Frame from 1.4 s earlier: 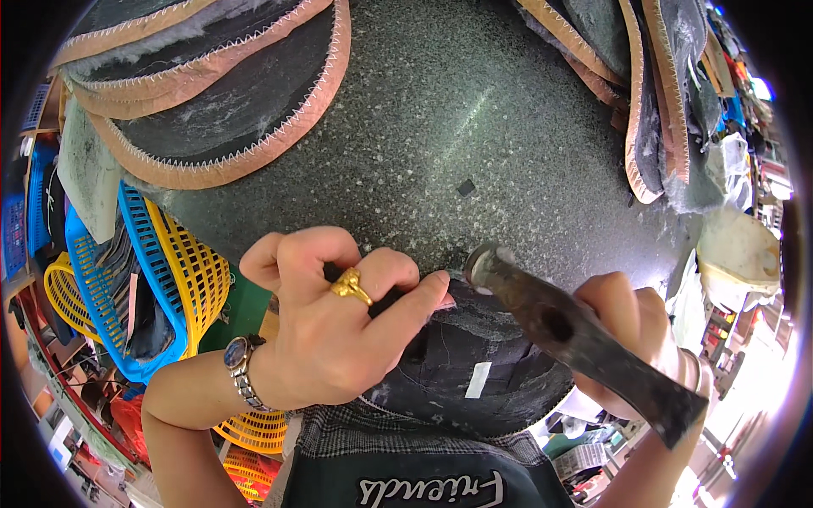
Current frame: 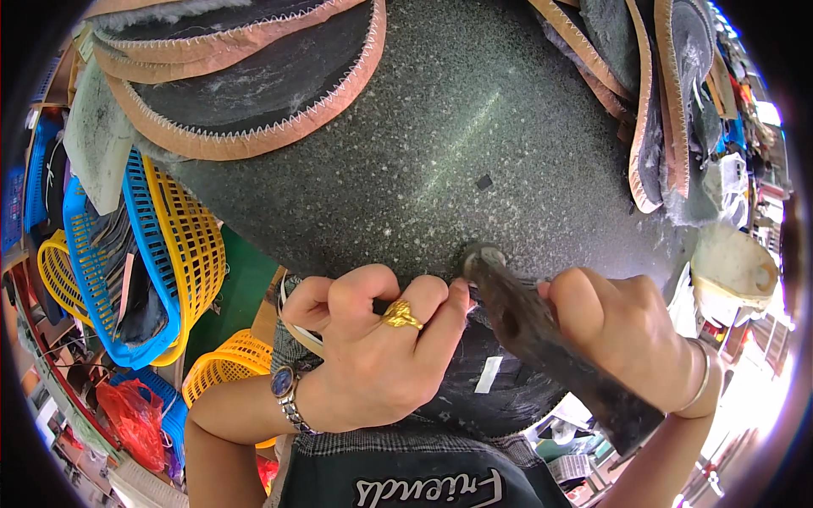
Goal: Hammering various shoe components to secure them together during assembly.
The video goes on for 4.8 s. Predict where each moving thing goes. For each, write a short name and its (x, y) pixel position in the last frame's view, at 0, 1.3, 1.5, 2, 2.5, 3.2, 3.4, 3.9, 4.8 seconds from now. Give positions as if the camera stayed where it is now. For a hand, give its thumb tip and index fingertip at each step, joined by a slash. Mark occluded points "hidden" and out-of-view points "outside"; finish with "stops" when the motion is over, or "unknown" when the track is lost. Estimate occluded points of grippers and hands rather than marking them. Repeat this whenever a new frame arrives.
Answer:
metal hammer: (540, 340) (715, 214) (693, 189) (681, 185) (697, 173) (715, 284) (754, 256) (646, 347) (673, 356)
black shoe upper with tan trim: (476, 375) outside stops
black shoe upper with tan trim: hidden (682, 46) (668, 26) hidden hidden (481, 377) (486, 382) (490, 381) (477, 375)
black shoe upper with tan trim: hidden hidden hidden (658, 134) (648, 106) (624, 266) stops
left hand: (431, 310)/(452, 296) (720, 161)/(720, 161) (716, 131)/(711, 130) unknown
right hand: (559, 318)/(573, 314) (705, 217)/(711, 210) (682, 199)/(686, 194) (668, 194)/(676, 186) (688, 185)/(694, 176) (698, 281)/(705, 277) (732, 253)/(737, 254) (576, 393)/(643, 339) (630, 341)/(657, 322)

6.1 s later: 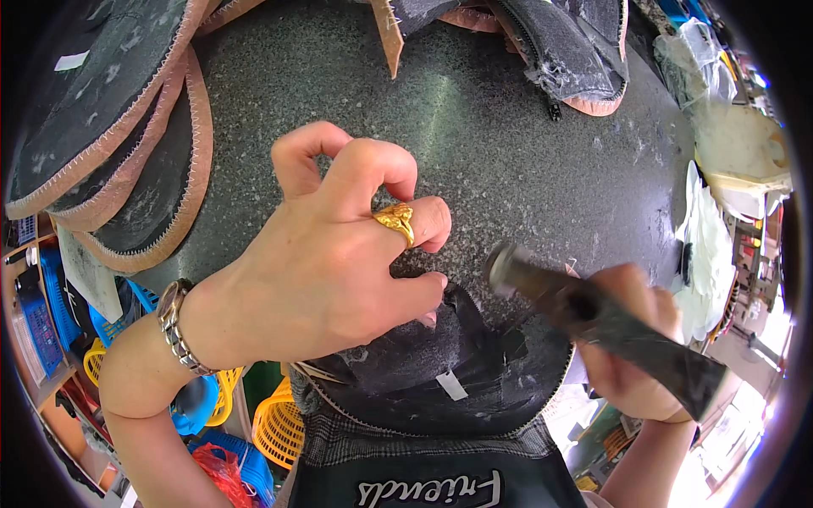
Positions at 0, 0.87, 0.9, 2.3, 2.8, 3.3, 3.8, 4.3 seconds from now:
metal hammer: (591, 311) (543, 360) (532, 358) (540, 343) (556, 317) (521, 354) (525, 384) (556, 304)
black shoe upper with tan trim: (445, 375) (439, 381) (441, 381) (446, 383) (448, 383) (443, 390) (440, 399) (434, 377)
left hand: (401, 316)/(419, 290) (399, 315)/(424, 294) (398, 317)/(424, 296) (398, 328)/(406, 286) (396, 321)/(419, 307) (380, 328)/(403, 311) (362, 355)/(395, 337) (371, 307)/(388, 299)
right hand: (567, 322)/(573, 312) (536, 356)/(538, 328) (532, 355)/(537, 327) (522, 340)/(546, 322) (548, 337)/(531, 313) (519, 346)/(539, 329) (503, 336)/(530, 343) (550, 335)/(545, 313)

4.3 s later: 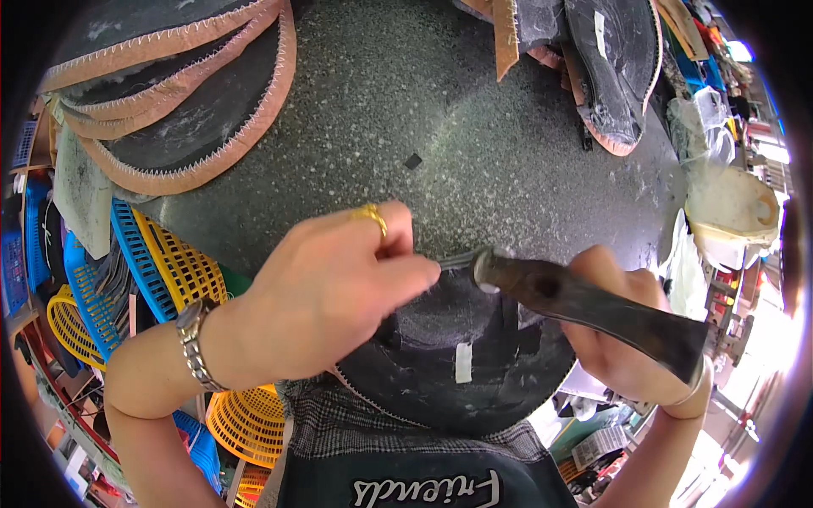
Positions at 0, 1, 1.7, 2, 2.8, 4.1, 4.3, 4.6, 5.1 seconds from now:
metal hammer: (572, 298) (526, 324) (515, 328) (531, 324) (514, 331) (582, 319) (592, 328) (709, 284) (743, 301)
black shoe upper with tan trim: (460, 356) (443, 354) (443, 363) (447, 361) (453, 366) (459, 362) (480, 377) (123, 41) (123, 41)
left hand: (404, 282)/(427, 275) (375, 296)/(390, 268) (377, 310)/(394, 278) (398, 311)/(397, 269) (404, 312)/(406, 281) (432, 332)/(393, 251) (456, 336)/(448, 309) unknown
right hand: (562, 326)/(563, 304) (511, 327)/(540, 310) (516, 314)/(534, 293) (520, 315)/(527, 298) (524, 312)/(544, 302) (566, 331)/(580, 312) (585, 337)/(599, 329) (679, 282)/(684, 278) (730, 301)/(726, 306)

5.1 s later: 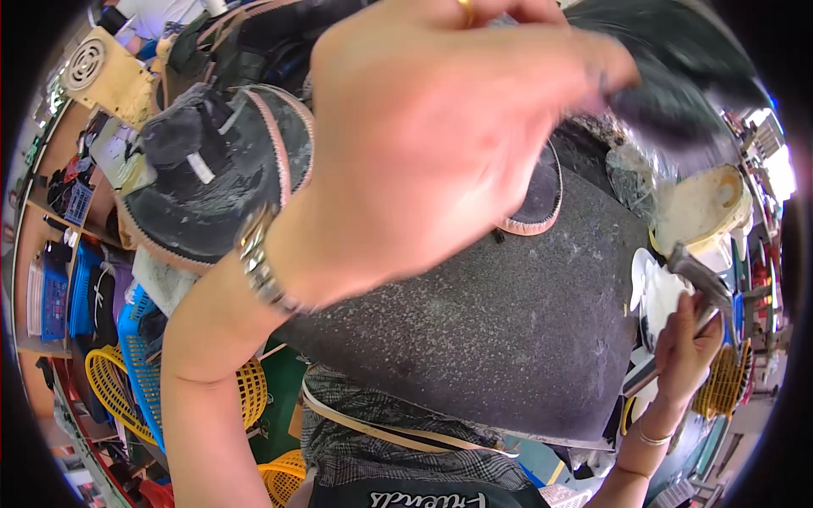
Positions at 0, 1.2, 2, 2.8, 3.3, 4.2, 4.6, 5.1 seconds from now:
metal hammer: (701, 286) (526, 415) (483, 415) (484, 389) (479, 368) (474, 353) (471, 354) (464, 369)
black shoe upper with tan trim: (661, 83) (415, 420) (411, 406) (413, 402) (415, 402) (416, 402) (419, 405) (420, 410)
left hand: (548, 80)/(588, 80) (390, 366)/(391, 355) (405, 354)/(408, 340) (396, 356)/(405, 330) (388, 357)/(401, 344) (389, 361)/(400, 347) (393, 369)/(396, 348) (391, 371)/(400, 354)
right hand: (685, 295)/(684, 302) (513, 421)/(515, 403) (471, 407)/(490, 399) (481, 390)/(483, 374) (475, 374)/(480, 352) (463, 352)/(478, 330) (465, 363)/(475, 342) (463, 367)/(469, 345)

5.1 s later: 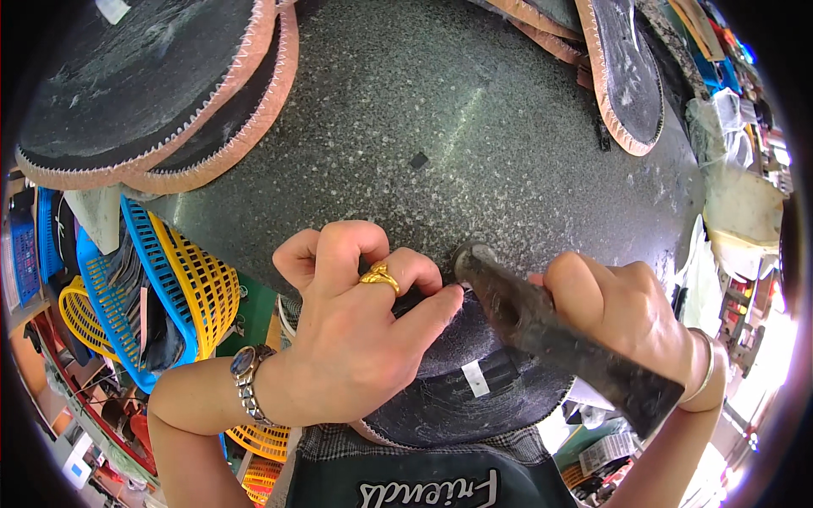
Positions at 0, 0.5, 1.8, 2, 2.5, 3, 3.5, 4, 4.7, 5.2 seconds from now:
metal hammer: (546, 330) (573, 333) (559, 325) (559, 326) (539, 331) (531, 333) (543, 309) (551, 308) (502, 338) (608, 308)
black shoe upper with tan trim: (467, 375) (470, 373) (462, 359) (461, 355) (456, 353) (458, 356) (462, 356) (473, 360) (469, 374) (485, 356)
left hand: (428, 311)/(451, 292) (404, 319)/(440, 300) (413, 280)/(447, 278) (407, 299)/(434, 278) (385, 299)/(400, 277) (394, 296)/(407, 277) (392, 308)/(391, 269) (409, 306)/(416, 291) (401, 322)/(413, 302) (467, 349)/(469, 324)
right hand: (538, 322)/(563, 300) (533, 336)/(556, 311) (557, 325)/(567, 310) (541, 333)/(571, 310) (514, 326)/(533, 308) (528, 322)/(549, 307) (528, 307)/(538, 291) (547, 313)/(536, 293) (527, 301)/(540, 293) (587, 330)/(604, 320)

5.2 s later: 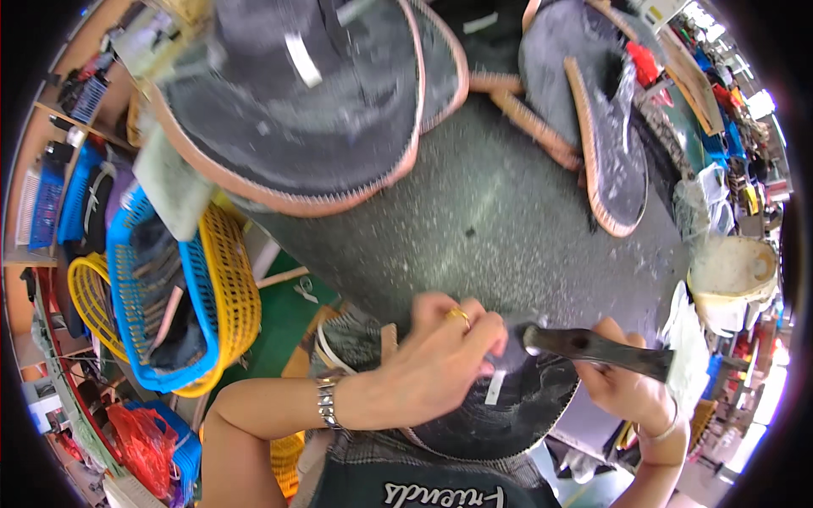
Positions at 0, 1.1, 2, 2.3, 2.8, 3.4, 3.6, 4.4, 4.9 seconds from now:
metal hammer: (591, 347) (702, 152) (633, 71) (529, 55) (605, 84) (713, 298) (705, 310) (531, 414) (544, 414)
black shoe upper with tan trim: (493, 387) (272, 25) stops
black shoe upper with tan trim: (614, 140) (613, 144) (499, 199) (504, 263) (500, 433) (511, 360) (511, 360) (511, 360) (490, 383)
black shoe upper with tan trim: hidden hidden (491, 62) (457, 101) (497, 87) (491, 102) stops
pile of small black pieces: hidden hidden (630, 211) (630, 211) (630, 211) (652, 233) (658, 239) (637, 230) (637, 230)
left hand: (481, 375)/(487, 350) (623, 89)/(598, 34) (452, 103)/(501, 95) (414, 204)/(517, 200) (459, 366)/(471, 342) (632, 236)/(637, 183) (665, 269)/(671, 227) (518, 337)/(517, 306) (503, 322)/(513, 326)
right hand: (575, 365)/(588, 356) (682, 145)/(683, 129) (585, 60)/(593, 71) (484, 109)/(534, 66) (594, 84)/(615, 80) (692, 292)/(693, 289) (684, 307)/(688, 300) (538, 412)/(551, 401) (550, 416)/(559, 398)

